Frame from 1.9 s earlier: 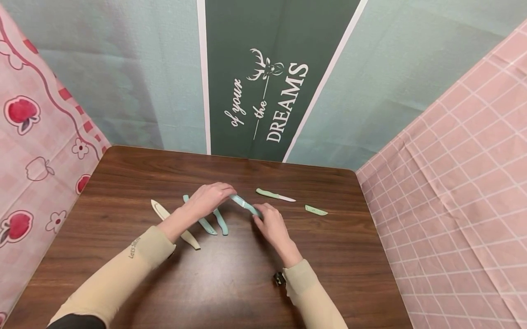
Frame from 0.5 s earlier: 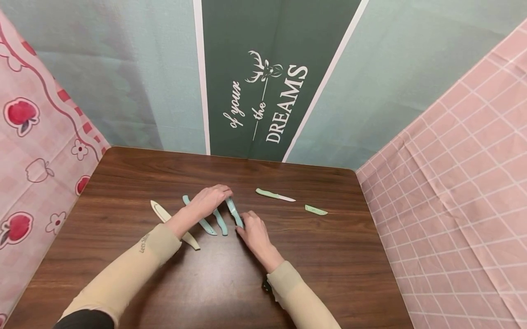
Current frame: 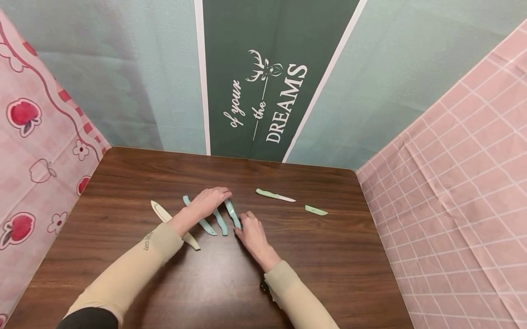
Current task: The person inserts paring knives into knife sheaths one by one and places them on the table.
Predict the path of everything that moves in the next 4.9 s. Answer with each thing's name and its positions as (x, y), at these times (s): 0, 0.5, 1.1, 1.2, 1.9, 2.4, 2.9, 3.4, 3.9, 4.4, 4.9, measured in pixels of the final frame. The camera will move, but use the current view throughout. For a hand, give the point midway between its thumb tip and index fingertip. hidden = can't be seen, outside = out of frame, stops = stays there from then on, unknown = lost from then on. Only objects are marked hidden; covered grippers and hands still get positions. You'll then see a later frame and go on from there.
left hand: (229, 198) (230, 200) (230, 202) (230, 202) (231, 205) (242, 205) (259, 203) (267, 200) stops
right hand: (240, 225) (241, 226) (241, 226) (240, 227) (241, 225) (267, 219) (297, 210) (308, 207) (310, 208) (314, 209) (314, 208)

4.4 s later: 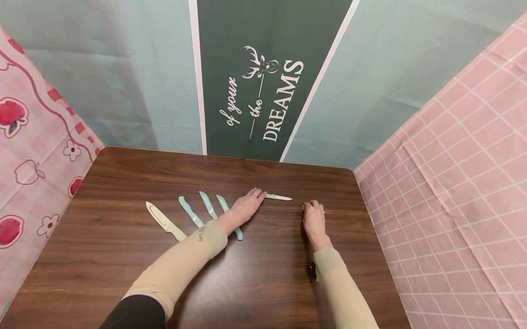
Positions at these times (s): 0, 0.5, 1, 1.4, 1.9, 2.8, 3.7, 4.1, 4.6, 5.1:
green-handled paring knife: (271, 196) (268, 200) (264, 202) (262, 205) (258, 201) (249, 194) (250, 190) stops
green knife sheath: hidden (310, 207) (309, 208) (308, 207) (299, 200) (289, 198) (284, 196) stops
left hand: (266, 198) (264, 201) (260, 203) (257, 202) (254, 200) (246, 195) (244, 188) (243, 189) (242, 189) (236, 186)
right hand: (312, 208) (312, 207) (310, 208) (309, 207) (301, 200) (292, 196) (284, 194) stops

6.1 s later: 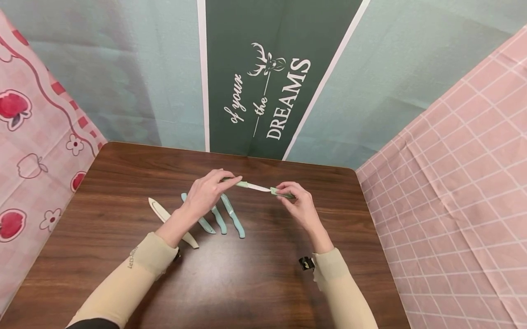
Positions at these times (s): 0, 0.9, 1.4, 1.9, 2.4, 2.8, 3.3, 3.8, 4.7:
green-handled paring knife: (246, 185) (249, 186) (249, 187) (249, 188) (251, 188) (253, 189) (256, 190) (257, 190) (259, 199)
green knife sheath: (282, 192) (279, 194) (277, 194) (275, 195) (273, 194) (272, 194) (272, 193) (271, 194) (270, 205)
left hand: (236, 181) (239, 181) (239, 183) (238, 185) (243, 186) (245, 187) (248, 187) (251, 189) (255, 198)
right hand: (283, 197) (280, 195) (278, 195) (274, 196) (273, 196) (272, 195) (272, 195) (271, 195) (273, 206)

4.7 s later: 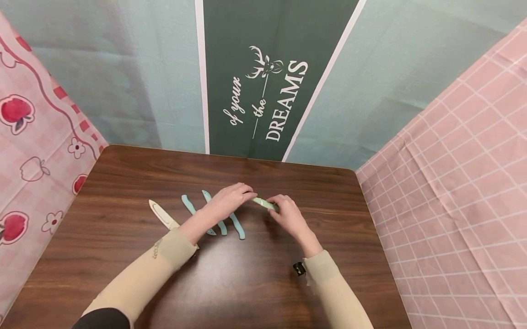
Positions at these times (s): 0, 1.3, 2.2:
green-handled paring knife: (259, 200) (255, 211) (256, 212)
green knife sheath: (269, 206) (261, 218) (262, 219)
right hand: (273, 207) (266, 221) (267, 221)

